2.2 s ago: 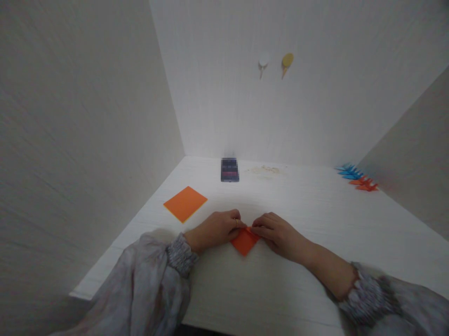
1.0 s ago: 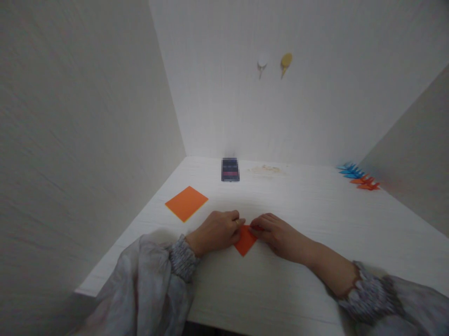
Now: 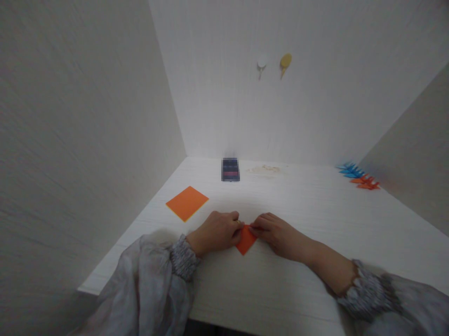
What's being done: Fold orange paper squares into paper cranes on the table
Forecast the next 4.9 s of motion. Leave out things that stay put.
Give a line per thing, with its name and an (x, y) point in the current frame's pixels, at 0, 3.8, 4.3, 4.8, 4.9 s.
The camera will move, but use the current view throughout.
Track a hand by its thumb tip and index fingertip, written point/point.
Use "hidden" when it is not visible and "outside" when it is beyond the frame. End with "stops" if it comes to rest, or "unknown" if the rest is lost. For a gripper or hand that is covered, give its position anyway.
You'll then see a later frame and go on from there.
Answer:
right hand: (257, 235)/(248, 235) (271, 230)/(260, 226) (276, 226)/(271, 230) (266, 229)/(254, 227) (265, 231)/(254, 228)

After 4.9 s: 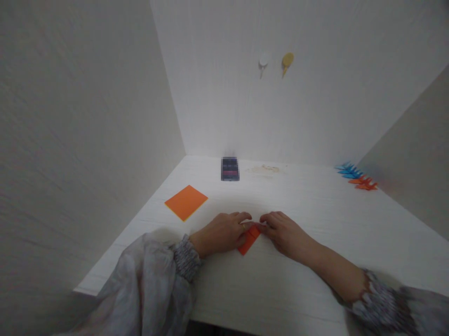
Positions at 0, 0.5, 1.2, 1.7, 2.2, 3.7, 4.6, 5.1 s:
folded orange origami paper: (249, 237) (248, 236) (250, 235) (247, 240) (252, 237) (259, 228) (255, 234) (251, 235)
left hand: (247, 236)/(255, 227) (246, 237)/(250, 226) (242, 237)/(243, 229) (251, 229)/(248, 225) (258, 223)/(254, 223) (256, 222)/(252, 219) (250, 236)/(246, 232) (246, 238)/(243, 231)
right hand: (265, 231)/(254, 227) (266, 230)/(256, 227) (269, 231)/(259, 228) (262, 229)/(253, 224) (261, 223)/(261, 226) (261, 223)/(262, 220) (262, 229)/(254, 221) (261, 234)/(250, 231)

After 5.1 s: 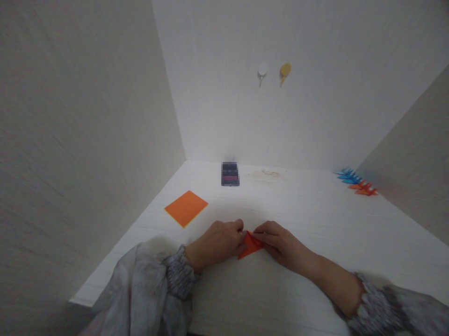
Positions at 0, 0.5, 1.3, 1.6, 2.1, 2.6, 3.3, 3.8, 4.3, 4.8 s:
left hand: (246, 246)/(242, 239) (244, 247)/(242, 235) (246, 245)/(246, 235) (246, 246)/(249, 235) (248, 244)/(248, 235) (246, 247)/(246, 237) (248, 250)/(252, 239) (249, 248)/(251, 241) (249, 245)/(245, 242) (249, 249)/(246, 247)
right hand: (261, 243)/(249, 239) (260, 246)/(249, 243) (261, 248)/(249, 247) (259, 249)/(248, 246) (261, 248)/(250, 246) (265, 247)/(249, 237) (263, 247)/(254, 245) (267, 245)/(257, 240) (269, 247)/(266, 249) (277, 241)/(270, 243)

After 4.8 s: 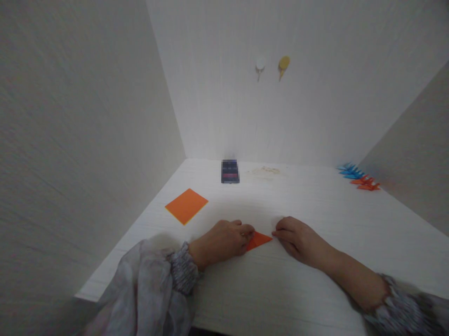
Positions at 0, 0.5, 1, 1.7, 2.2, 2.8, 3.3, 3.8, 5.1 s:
left hand: (252, 245)/(249, 243) (252, 245)/(250, 242) (252, 244)/(254, 237) (254, 253)/(264, 243) (252, 254)/(262, 242) (255, 257)/(262, 242) (255, 255)/(265, 242) (253, 246)/(261, 242) (249, 267)/(260, 232)
right hand: (280, 237)/(272, 239) (274, 240)/(262, 239) (273, 242)/(266, 241) (269, 237)/(254, 232) (272, 239)/(261, 236) (287, 237)/(275, 239) (277, 248)/(259, 241) (277, 249)/(259, 242) (276, 253)/(261, 247)

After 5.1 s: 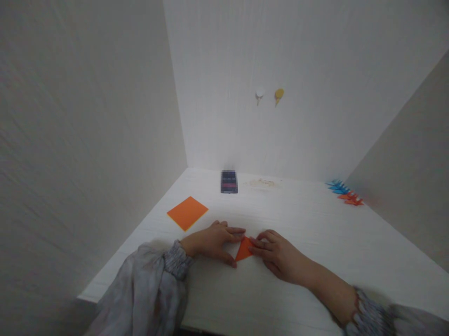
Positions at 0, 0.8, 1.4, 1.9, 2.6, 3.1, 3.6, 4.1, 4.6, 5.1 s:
folded orange origami paper: (246, 248) (253, 241) (252, 220) (248, 229) stops
left hand: (236, 268)/(249, 238) (246, 240)/(253, 239) (239, 213)/(235, 212) (248, 222)/(246, 217) (249, 225)/(248, 218) stops
right hand: (261, 257)/(248, 251) (252, 248)/(246, 237) (260, 225)/(254, 223) (249, 231)/(243, 227) stops

